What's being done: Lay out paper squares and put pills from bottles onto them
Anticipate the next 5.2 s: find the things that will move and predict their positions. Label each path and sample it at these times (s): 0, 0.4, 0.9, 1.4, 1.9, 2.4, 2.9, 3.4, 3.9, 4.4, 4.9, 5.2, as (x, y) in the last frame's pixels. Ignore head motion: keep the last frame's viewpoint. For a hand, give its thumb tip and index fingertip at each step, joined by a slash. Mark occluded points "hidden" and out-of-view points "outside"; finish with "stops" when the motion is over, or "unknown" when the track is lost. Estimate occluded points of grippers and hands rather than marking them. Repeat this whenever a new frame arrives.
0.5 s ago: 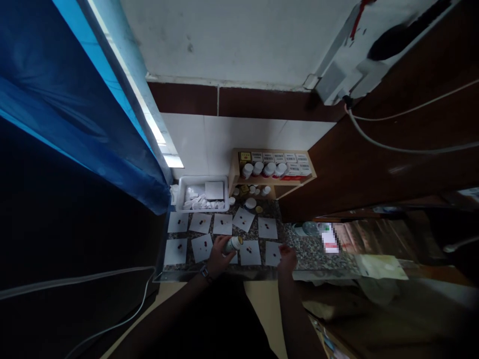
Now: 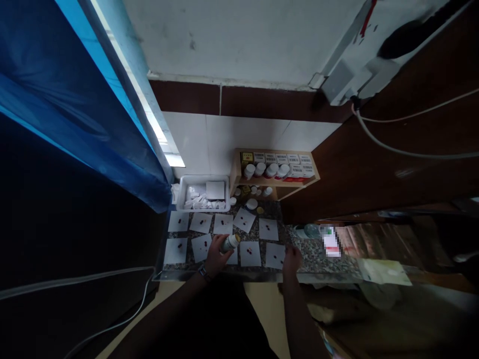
white pill bottle with green label: (230, 243) (228, 244) (227, 243) (229, 243) (244, 234) (245, 234) (240, 238) (238, 238) (236, 246) (232, 247) (224, 249) (231, 258)
small white bottle cap: (260, 210) (260, 210) (260, 210) (260, 210) (260, 210) (260, 210) (260, 210) (260, 210) (260, 210) (260, 210) (268, 220) (242, 251)
left hand: (231, 250)/(231, 236) (229, 250)/(229, 237) (228, 250)/(227, 237) (230, 250)/(230, 237) (244, 242)/(245, 230) (245, 242)/(245, 230) (240, 246)/(241, 233) (238, 246)/(239, 233) (236, 254)/(237, 241) (231, 255)/(232, 241) (224, 259)/(225, 245) (232, 267)/(232, 253)

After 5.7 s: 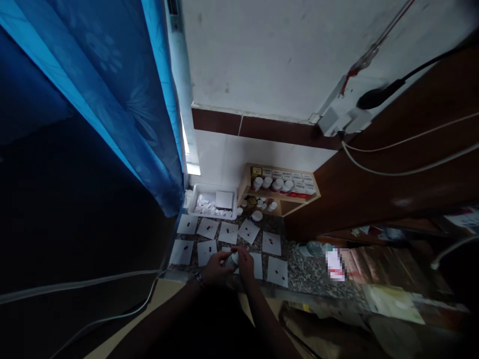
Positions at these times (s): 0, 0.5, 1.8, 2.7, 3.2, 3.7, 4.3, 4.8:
white pill bottle with green label: (232, 261) (227, 264) (223, 259) (225, 260) (246, 215) stops
small white bottle cap: (236, 257) (230, 262) (235, 258) (234, 259) (245, 215) stops
left hand: (235, 271)/(236, 257) (226, 265)/(230, 261) (227, 266)/(224, 256) (228, 267)/(225, 257) (213, 259)/(214, 251) (205, 259)/(206, 252) (209, 257)/(211, 252) (208, 256)/(209, 252)
right hand: (240, 249)/(232, 251) (233, 255)/(224, 251) (237, 258)/(238, 255) (235, 261)/(234, 256) (250, 217)/(247, 215) (249, 213)/(249, 208) (245, 252)/(246, 245) (251, 256)/(249, 248)

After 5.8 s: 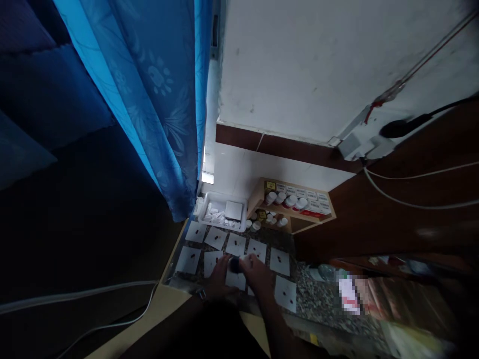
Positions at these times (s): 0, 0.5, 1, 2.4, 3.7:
pill bottle with dark blue label: (235, 265) (232, 272) (231, 273) (229, 270) (218, 263)
wide white bottle cap: (254, 246) (235, 269) (234, 267) (235, 270) (273, 240)
left hand: (234, 287)/(229, 259) (234, 289)/(235, 272) (232, 287)/(233, 270) (228, 279)/(230, 263) (222, 275)/(219, 258)
right hand: (243, 259)/(248, 260) (236, 276)/(240, 256) (234, 270)/(237, 263) (239, 282)/(231, 264) (270, 239)/(277, 237)

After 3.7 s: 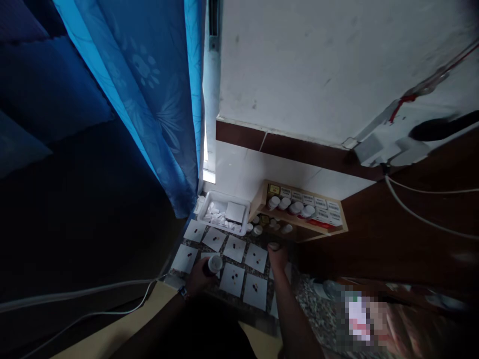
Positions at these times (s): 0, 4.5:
pill bottle with dark blue label: (212, 266) (182, 254)
left hand: (214, 279)/(214, 261) (180, 263)/(180, 249)
right hand: (270, 246)/(278, 245) (217, 239)/(217, 238)

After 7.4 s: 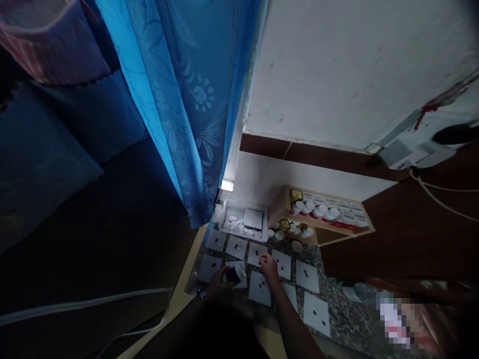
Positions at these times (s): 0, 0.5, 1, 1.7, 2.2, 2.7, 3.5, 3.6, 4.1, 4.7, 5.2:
pill bottle with dark blue label: (235, 273) (230, 271) (229, 273) (229, 274) (231, 275) (236, 276) (259, 293) (260, 296) (264, 302) (263, 302) (258, 292)
left hand: (233, 285)/(233, 270) (229, 282)/(229, 268) (229, 284)/(228, 269) (228, 285)/(227, 271) (231, 285)/(229, 271) (236, 288)/(234, 272) (258, 309)/(257, 288) (259, 313)/(259, 290) (264, 318)/(263, 297) (265, 319)/(263, 295) (258, 306)/(255, 286)
right hand: (259, 256)/(258, 258) (277, 259)/(277, 261) (274, 266)/(271, 263) (269, 270)/(267, 267) (273, 269)/(271, 270) (283, 263)/(281, 261) (270, 297)/(266, 298) (271, 300)/(267, 298) (275, 303)/(272, 302) (271, 304)/(268, 308) (308, 278)/(304, 277)

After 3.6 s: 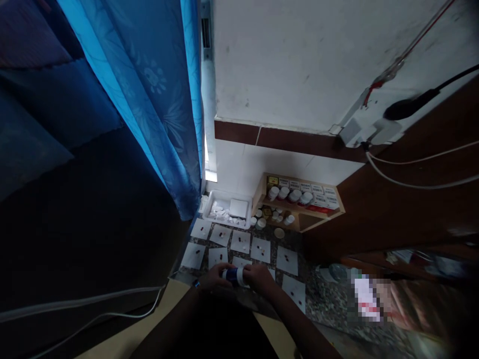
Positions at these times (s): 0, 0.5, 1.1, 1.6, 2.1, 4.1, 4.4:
pill bottle with dark blue label: (234, 275) (239, 281) (238, 280) (235, 273) (233, 275) (185, 276) (197, 266)
left hand: (232, 289)/(235, 270) (237, 294)/(239, 277) (237, 295)/(239, 275) (234, 285)/(233, 268) (233, 286)/(232, 268) (187, 283)/(185, 271) (197, 275)/(196, 259)
right hand: (246, 279)/(243, 278) (250, 282)/(248, 281) (246, 283)/(243, 286) (287, 261)/(285, 261) (247, 273)/(243, 273) (200, 249)/(197, 250) (207, 262)/(203, 264)

